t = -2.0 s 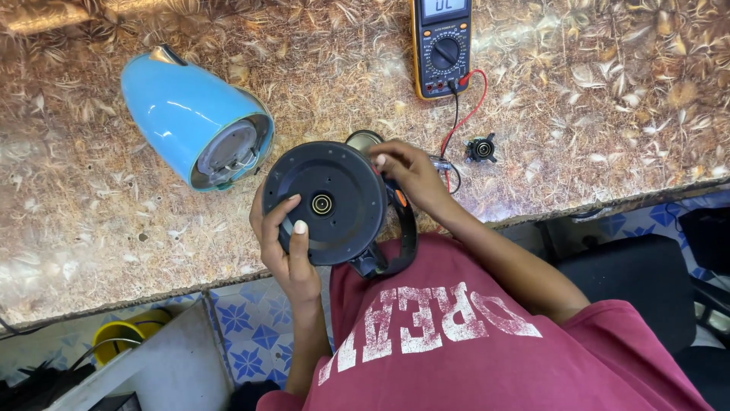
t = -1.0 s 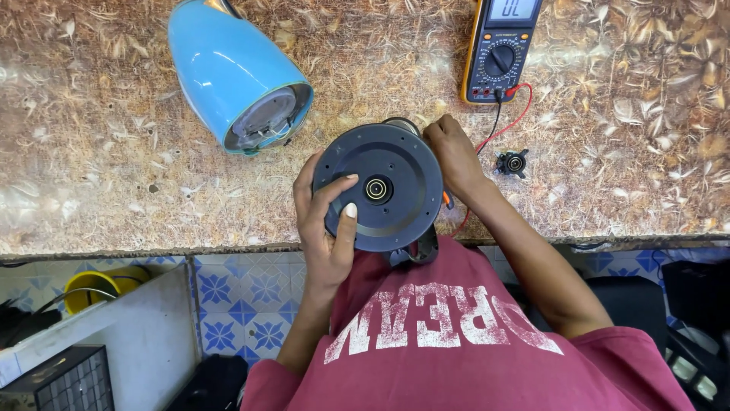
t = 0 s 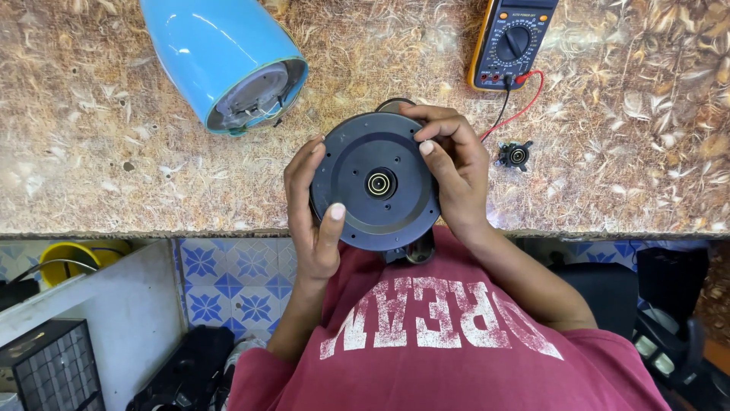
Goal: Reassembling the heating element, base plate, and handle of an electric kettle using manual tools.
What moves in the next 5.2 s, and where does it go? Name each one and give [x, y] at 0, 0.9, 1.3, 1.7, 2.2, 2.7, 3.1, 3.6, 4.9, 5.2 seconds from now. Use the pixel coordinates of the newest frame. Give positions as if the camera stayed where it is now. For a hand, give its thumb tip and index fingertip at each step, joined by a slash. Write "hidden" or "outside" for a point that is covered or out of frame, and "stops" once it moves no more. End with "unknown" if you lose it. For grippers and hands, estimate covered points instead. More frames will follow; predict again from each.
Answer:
glass kettle with black round base plate: [379, 183] [374, 190] [375, 191] [375, 192] [375, 190] [371, 195] stops
left hand: [337, 209]/[319, 149] [342, 195]/[332, 127] [340, 197]/[328, 134] [339, 200]/[324, 137] [339, 197]/[323, 138] [335, 201]/[321, 141] stops
right hand: [427, 140]/[418, 139] [427, 157]/[417, 155] [425, 156]/[416, 154] [422, 154]/[415, 151] [419, 149]/[411, 145] [419, 156]/[411, 152] [415, 172]/[408, 168] [402, 168]/[391, 173] [390, 183]/[386, 181] [391, 182]/[391, 179]

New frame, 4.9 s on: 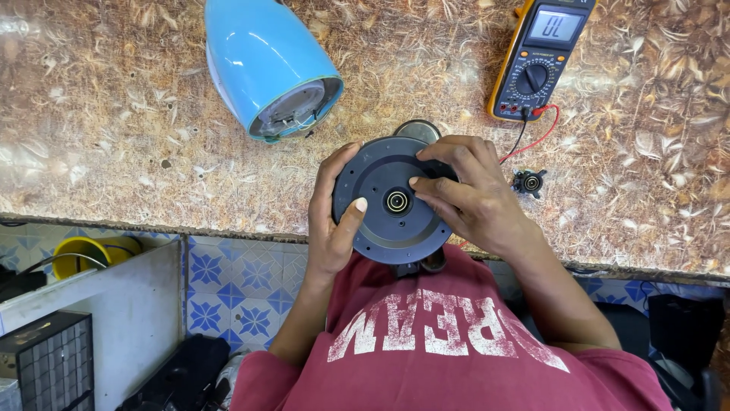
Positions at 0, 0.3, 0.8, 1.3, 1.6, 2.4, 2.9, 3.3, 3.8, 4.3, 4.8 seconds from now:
clear-handled screwdriver: hidden hidden hidden [475, 174] [469, 175] [516, 181] [485, 183] [479, 179] [479, 176] [465, 188] [450, 197]
left hand: [360, 204]/[355, 148] [363, 202]/[357, 147] [365, 203]/[357, 147] [358, 203]/[349, 148] [362, 198]/[354, 144] [370, 195]/[367, 146] [371, 200]/[370, 151] stops
right hand: [414, 190]/[411, 188] [415, 189]/[415, 186] [417, 180]/[417, 179] [465, 147]/[480, 142] [474, 177]/[483, 165] [529, 199]/[536, 183] [489, 188]/[503, 177] [484, 183]/[497, 174] [483, 178]/[507, 162] [461, 217]/[431, 180] [494, 214]/[417, 201]

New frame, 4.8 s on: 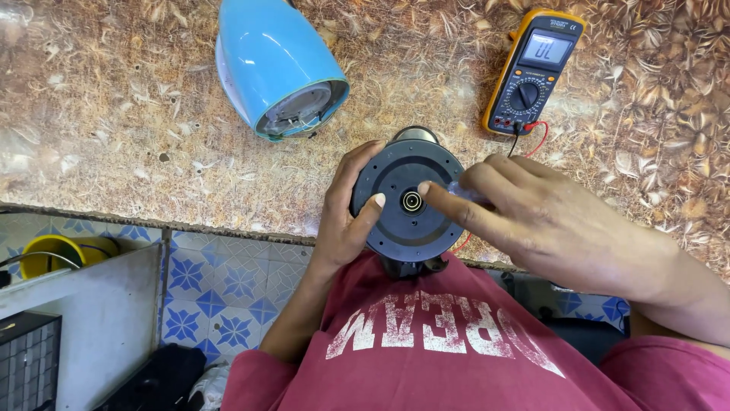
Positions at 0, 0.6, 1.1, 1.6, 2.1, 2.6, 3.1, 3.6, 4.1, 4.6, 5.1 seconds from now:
clear-handled screwdriver: [459, 188] [471, 183] [476, 182] [481, 181] [470, 187] [534, 166] [504, 148] [488, 138] [459, 157] [419, 183] [423, 183]
small silver screw: [430, 182] [430, 183] [435, 185] [436, 184] [442, 184] [430, 179] [420, 175] [443, 190] hidden hidden hidden
left hand: [381, 194]/[381, 145] [381, 193]/[378, 145] [385, 195]/[385, 146] [387, 194]/[386, 145] [394, 192]/[393, 145] [379, 189]/[378, 141] [367, 193]/[360, 140] [391, 206]/[393, 151] [398, 203]/[404, 149] stops
right hand: [499, 207]/[429, 189] [478, 193]/[459, 175] [440, 213]/[464, 194] [476, 197]/[456, 169] [483, 210]/[461, 194] [549, 146]/[537, 137] [469, 153]/[471, 145] [470, 141]/[471, 136] [419, 200]/[424, 193] [411, 192]/[414, 183] [411, 194]/[417, 185]

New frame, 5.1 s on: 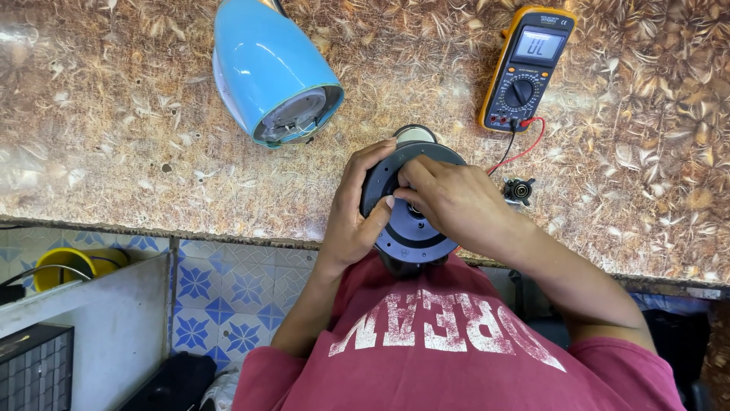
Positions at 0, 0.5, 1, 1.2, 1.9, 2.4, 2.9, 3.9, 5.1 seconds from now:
clear-handled screwdriver: [415, 182] [419, 182] [421, 179] [461, 179] [451, 200] [472, 202] hidden hidden [434, 197]
right hand: [403, 193]/[409, 184] [406, 192]/[410, 179] [408, 187]/[414, 177] [426, 189]/[436, 189] [489, 192]/[457, 210] [457, 205]/[437, 211] [429, 214]/[420, 202] [453, 218]/[399, 203] [435, 224]/[449, 199]

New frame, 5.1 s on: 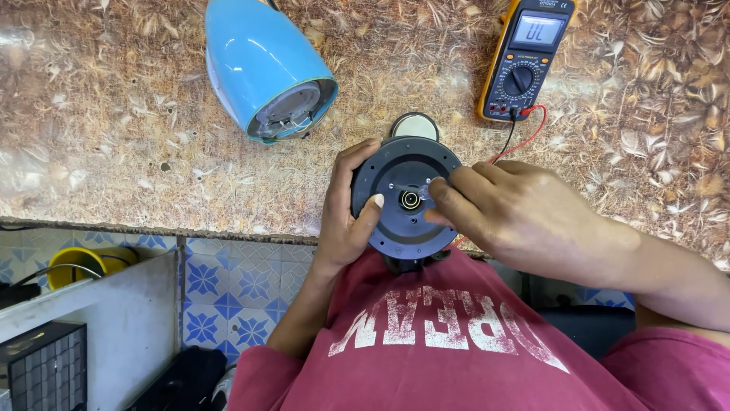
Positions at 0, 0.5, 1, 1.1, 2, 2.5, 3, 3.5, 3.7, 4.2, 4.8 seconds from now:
glass kettle with black round base plate: [408, 200] [411, 200] [412, 198] [413, 197] [411, 193] [423, 197] [387, 192] [350, 197] [341, 200] [299, 204] [310, 208]
clear-handled screwdriver: [427, 192] [434, 188] [442, 184] [443, 183] [418, 184] [431, 196] [593, 132] [545, 150] [532, 161] [435, 166] [505, 157]
small silver screw: [428, 180] hidden hidden hidden hidden hidden [403, 171] [353, 178] [346, 182] [292, 191] [309, 193]
small silver screw: [391, 185] [396, 186] [395, 183] [397, 182] [394, 178] [409, 183] [365, 183] [323, 192] [315, 193] [264, 209] [280, 208]
left hand: [381, 193]/[376, 147] [384, 193]/[384, 146] [385, 191]/[384, 145] [387, 191]/[386, 144] [386, 188]/[385, 142] [399, 191]/[399, 144] [353, 191]/[336, 146] [310, 206]/[295, 170] [302, 207]/[286, 179] [254, 222]/[223, 202] [269, 224]/[241, 211]
right hand: [428, 219]/[442, 194] [434, 187]/[434, 191] [454, 190]/[439, 187] [459, 191]/[443, 188] [445, 199]/[434, 186] [478, 204]/[461, 200] [565, 128]/[566, 136] [528, 153]/[530, 150] [513, 163]/[515, 162] [421, 175]/[437, 153] [400, 158]/[435, 110]

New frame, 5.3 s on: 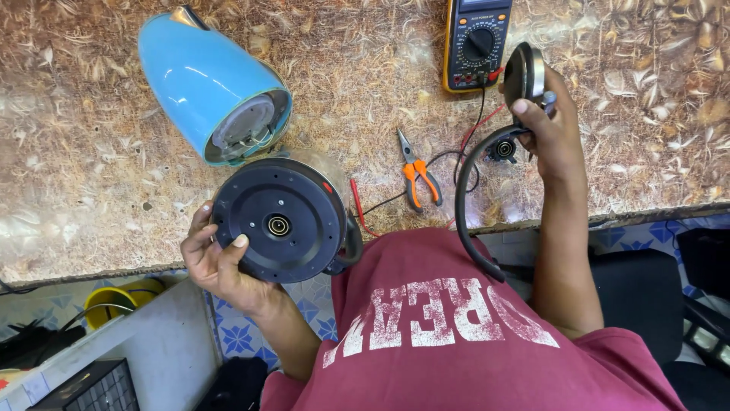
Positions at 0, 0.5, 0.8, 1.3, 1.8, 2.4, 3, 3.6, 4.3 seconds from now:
glass kettle with black round base plate: [282, 219] [316, 196] [297, 184] [309, 177] [313, 178] [325, 189] stops
clear-handled screwdriver: [547, 103] [423, 114] [415, 109] [394, 143] [396, 142] [384, 221] [367, 224] [369, 228] [383, 219]
steel kettle lid with black handle cover: [525, 80] [419, 95] [410, 90] stops
small silver screw: [281, 202] [318, 174] [297, 158] [313, 151] [319, 152] [329, 165] stops
small silver screw: [252, 224] [290, 196] [269, 187] [282, 177] [286, 178] [299, 190] [300, 186] stops
left hand: [243, 239]/[211, 235] [280, 209]/[258, 201] [261, 204]/[250, 195] [274, 193]/[268, 179] [278, 192]/[274, 177] [291, 206]/[292, 196] [292, 201]/[294, 189] stops
right hand: [517, 105]/[520, 66] [405, 130]/[424, 74] [395, 112]/[414, 76] [404, 139]/[400, 133] [401, 145]/[395, 132] [365, 206]/[364, 198] [354, 203]/[350, 203] [354, 202]/[361, 208] [359, 200]/[350, 202]

